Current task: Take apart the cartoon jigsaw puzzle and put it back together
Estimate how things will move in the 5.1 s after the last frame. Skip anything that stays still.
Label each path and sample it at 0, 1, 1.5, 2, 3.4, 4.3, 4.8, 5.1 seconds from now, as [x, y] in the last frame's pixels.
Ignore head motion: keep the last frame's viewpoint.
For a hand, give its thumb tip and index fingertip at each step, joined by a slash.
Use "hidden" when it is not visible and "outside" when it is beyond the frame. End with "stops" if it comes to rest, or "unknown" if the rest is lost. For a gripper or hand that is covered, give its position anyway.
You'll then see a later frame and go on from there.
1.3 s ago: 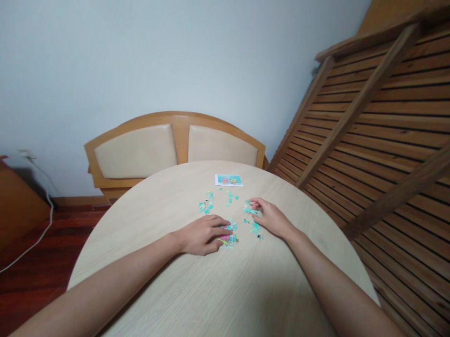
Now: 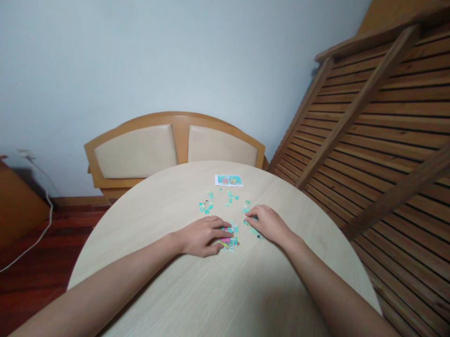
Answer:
pale turquoise puzzle piece: [245, 217] [237, 221] [235, 223] [234, 224] [235, 224] hidden hidden hidden
left hand: [222, 248]/[236, 239] [222, 249]/[236, 239] [222, 249]/[236, 239] [222, 249]/[236, 239] [226, 248]/[236, 238] [201, 209]/[204, 208] [206, 209]/[207, 210] [208, 212]/[210, 212]
right hand: [247, 218]/[245, 219] [240, 219]/[233, 219] [237, 221]/[232, 220] [237, 222]/[234, 224] [256, 222]/[256, 222] [260, 226]/[255, 228] [256, 225]/[251, 222] [257, 222]/[252, 215]

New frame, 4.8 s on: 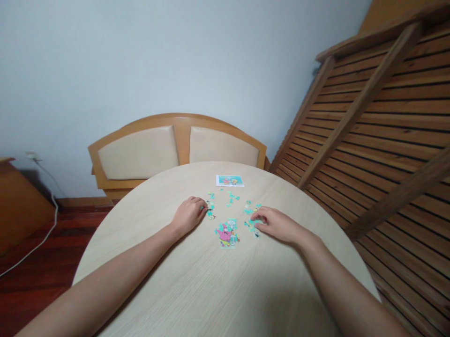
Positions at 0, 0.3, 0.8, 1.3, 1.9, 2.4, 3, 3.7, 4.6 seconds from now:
partly assembled cartoon puzzle: [227, 233] [227, 233] [227, 233] [227, 233] [233, 243] stops
left hand: [207, 209]/[207, 210] [209, 212]/[210, 212] [216, 218]/[216, 220] [222, 236]/[228, 234] [227, 244]/[231, 243] [223, 230]/[228, 229] [221, 232]/[228, 232] [223, 243]/[231, 242] [224, 248]/[232, 245]
right hand: [257, 225]/[251, 222] [257, 222]/[252, 214] [248, 214]/[245, 207] [222, 198]/[222, 194] [235, 220]/[227, 218] [235, 221]/[227, 215] [229, 221]/[226, 223] [229, 224]/[231, 222] [231, 226]/[229, 228]

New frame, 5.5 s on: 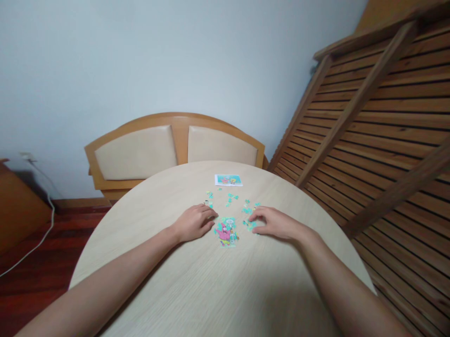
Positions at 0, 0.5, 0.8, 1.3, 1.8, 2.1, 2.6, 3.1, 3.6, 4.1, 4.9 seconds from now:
left hand: [214, 222]/[219, 219] [199, 211]/[205, 211] [204, 214]/[210, 213] [200, 209]/[207, 203] [196, 205]/[198, 205] [200, 208]/[202, 207] [205, 211]/[206, 210] [204, 210]/[204, 209] [202, 210]/[203, 209] [197, 208]/[200, 210] [197, 208]/[202, 207]
right hand: [254, 231]/[249, 223] [257, 222]/[254, 221] [257, 222]/[254, 220] [261, 215]/[255, 210] [263, 215]/[256, 212] [263, 216]/[256, 214] [250, 221]/[249, 221] [262, 210]/[255, 202] [262, 212]/[254, 209] [265, 216]/[261, 217] [253, 219]/[252, 221]

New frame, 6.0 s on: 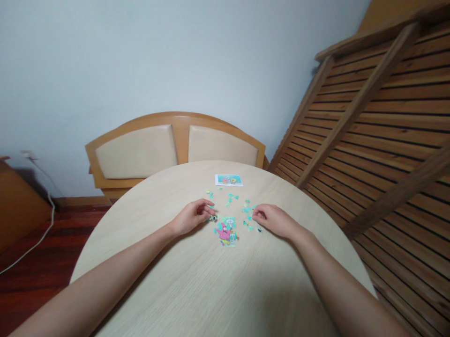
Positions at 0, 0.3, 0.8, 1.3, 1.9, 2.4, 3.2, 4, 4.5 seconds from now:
dark patterned puzzle piece: [214, 218] [223, 226] [240, 229] [246, 236] hidden hidden hidden hidden hidden
pale green edge puzzle piece: hidden hidden hidden hidden [212, 218] [213, 220] [219, 237] [219, 244] [219, 244]
left hand: [210, 216]/[214, 207] [220, 223]/[222, 211] [206, 213]/[210, 208] [211, 220]/[215, 215] [216, 221]/[216, 218] [215, 221]/[219, 223] [221, 238]/[215, 241] [209, 217]/[210, 214] [208, 215]/[209, 215]
right hand: [253, 217]/[253, 221] [232, 226]/[229, 222] [246, 230]/[235, 229] [250, 240]/[245, 239] [243, 237]/[237, 231] [232, 245]/[224, 232] [234, 244]/[226, 231] [233, 245]/[225, 232] [236, 243]/[228, 231]

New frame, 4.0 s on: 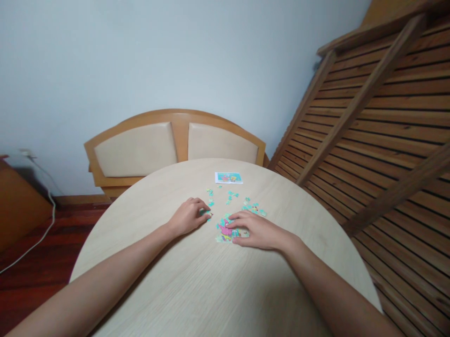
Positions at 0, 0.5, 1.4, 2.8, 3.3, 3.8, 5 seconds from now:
left hand: [209, 215]/[210, 212] [208, 213]/[209, 213] [208, 218]/[208, 220] [213, 217]/[215, 216] [221, 241]/[232, 232] [221, 243]/[229, 238] [218, 239]/[228, 234]
right hand: [233, 243]/[225, 230] [237, 241]/[228, 229] [252, 223]/[248, 214] [257, 215]/[252, 213] [248, 211]/[246, 196] [241, 221]/[237, 206] [257, 212]/[254, 210]

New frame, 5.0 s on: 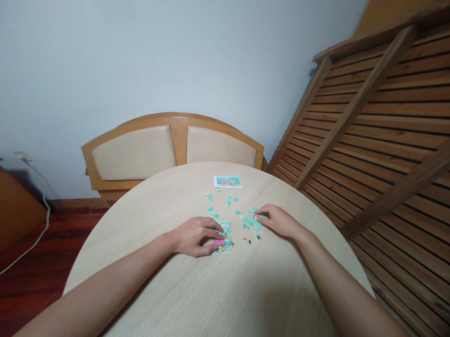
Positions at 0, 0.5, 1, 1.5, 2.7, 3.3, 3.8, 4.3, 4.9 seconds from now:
yellow and turquoise puzzle piece: [207, 195] [207, 195] [207, 195] hidden [201, 202] [216, 216] [232, 227] [236, 230] [234, 229]
left hand: [216, 247]/[227, 242] [218, 243]/[226, 236] [219, 239]/[226, 233] [211, 208]/[213, 201] [199, 204]/[205, 200] [214, 214]/[221, 207] [213, 218]/[219, 215] [202, 228]/[205, 222] [201, 228]/[205, 224]
right hand: [256, 218]/[253, 216] [260, 216]/[257, 217] [258, 236]/[257, 234] [260, 239]/[257, 237] [259, 240]/[257, 238] [244, 228]/[245, 230] [231, 228]/[230, 227] [238, 232]/[236, 231] [236, 226]/[231, 228]

